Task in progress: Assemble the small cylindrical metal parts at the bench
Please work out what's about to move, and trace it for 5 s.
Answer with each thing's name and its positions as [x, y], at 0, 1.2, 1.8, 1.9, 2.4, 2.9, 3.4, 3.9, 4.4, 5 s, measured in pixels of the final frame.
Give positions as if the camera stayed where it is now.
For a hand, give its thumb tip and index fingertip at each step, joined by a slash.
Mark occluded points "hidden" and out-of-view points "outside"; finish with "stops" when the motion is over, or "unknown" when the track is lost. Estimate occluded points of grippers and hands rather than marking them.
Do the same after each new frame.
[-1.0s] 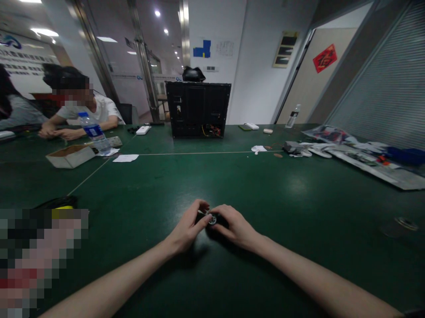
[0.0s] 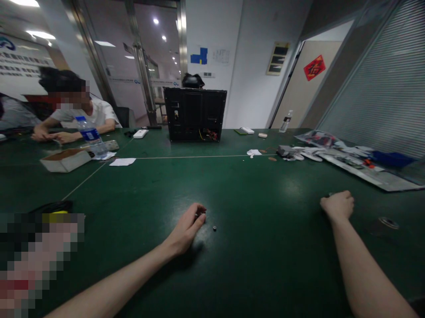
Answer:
tiny metal insert: [214, 229] [215, 221] [219, 222] [218, 221] [216, 220] [215, 224] [222, 212] [336, 186] [337, 192] [335, 194]
left hand: [205, 214]/[207, 213] [203, 211]/[209, 217] [204, 212]/[209, 218] [204, 212]/[209, 219] [204, 212]/[210, 219] [204, 212]/[210, 219] [205, 212]/[210, 219] [204, 213]/[210, 221] [205, 214]/[210, 224] unknown

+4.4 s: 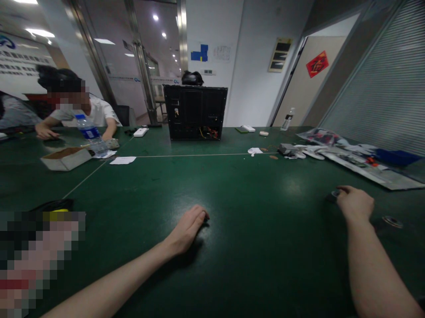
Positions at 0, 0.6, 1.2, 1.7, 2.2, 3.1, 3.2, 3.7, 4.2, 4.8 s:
large hollow metal cylinder: [388, 224] [388, 224] [388, 224] hidden hidden [206, 228] [206, 228] [206, 227] [205, 226] [210, 219]

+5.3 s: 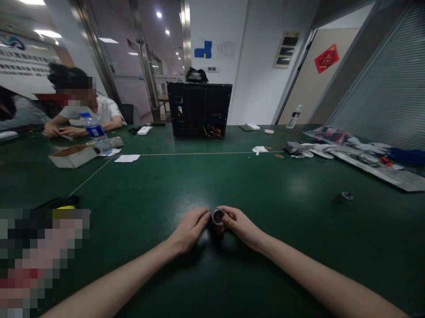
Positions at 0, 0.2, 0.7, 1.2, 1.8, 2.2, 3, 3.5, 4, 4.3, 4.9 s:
left hand: [211, 213]/[215, 223] [211, 213]/[214, 223] [212, 212]/[212, 222] [216, 220]/[212, 225] [213, 214]/[207, 234] [212, 214]/[209, 229] [218, 223]/[217, 225] [215, 217]/[211, 223] [212, 214]/[212, 222] [210, 211]/[211, 226] [209, 212]/[209, 228]
right hand: [223, 219]/[213, 216] [223, 220]/[213, 215] [214, 239]/[213, 208] [214, 244]/[212, 210] [217, 231]/[213, 213] [214, 234]/[214, 208] [215, 239]/[212, 209] [215, 242]/[211, 212] [214, 242]/[211, 208] [213, 240]/[211, 212] [216, 235]/[212, 216]

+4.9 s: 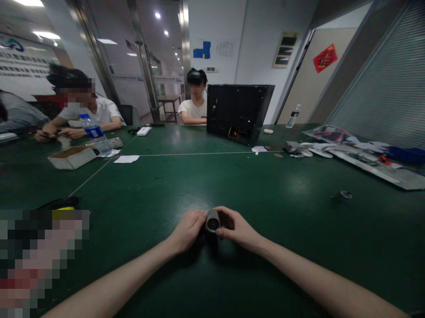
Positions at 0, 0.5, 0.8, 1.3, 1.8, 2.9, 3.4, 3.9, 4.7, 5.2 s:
left hand: [208, 212]/[208, 228] [215, 219]/[214, 225] [213, 218]/[212, 227] [210, 217]/[210, 229] [214, 219]/[210, 232] [210, 212]/[207, 235] [217, 227]/[215, 222] [216, 221]/[215, 225] [215, 229]/[215, 219] [218, 236]/[216, 225]
right hand: [215, 235]/[211, 216] [214, 241]/[211, 210] [214, 242]/[211, 211] [211, 245]/[211, 212] [212, 245]/[210, 211] [217, 228]/[214, 218] [212, 249]/[209, 213] [214, 242]/[212, 211] [217, 226]/[213, 216] [219, 218]/[218, 219]

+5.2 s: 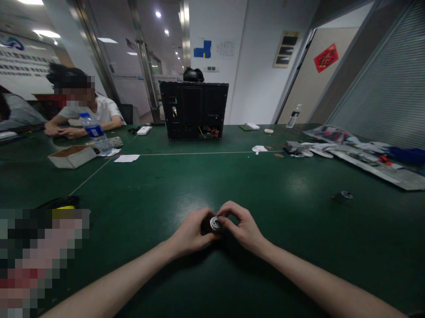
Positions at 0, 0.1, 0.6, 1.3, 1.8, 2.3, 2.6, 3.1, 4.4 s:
large hollow metal cylinder: [215, 225] [213, 222] [209, 216] [212, 216] [349, 212] [376, 220] stops
left hand: [219, 236]/[216, 224] [217, 231]/[214, 221] [213, 224]/[210, 213] [201, 206]/[207, 208] [194, 205]/[204, 210] [197, 206]/[206, 211] [197, 206]/[207, 212] [199, 206]/[207, 213] [202, 207]/[210, 214]
right hand: [219, 217]/[219, 219] [221, 215]/[219, 216] [220, 223]/[217, 219] [212, 224]/[210, 212] [340, 211]/[346, 208] [353, 213]/[382, 194] [278, 201]/[283, 185] [221, 221]/[215, 222] [217, 217]/[216, 217]

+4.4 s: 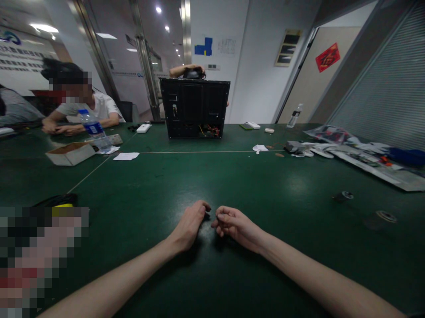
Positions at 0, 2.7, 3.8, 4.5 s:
small metal cylinder: [345, 197] [340, 194] [210, 229] [214, 218]
left hand: [203, 206]/[211, 214] [207, 210]/[213, 223] [209, 210]/[211, 221] [213, 228]/[217, 215]
right hand: [219, 217]/[218, 217] [343, 196]/[343, 192] [217, 236]/[209, 222] [219, 221]/[214, 213]

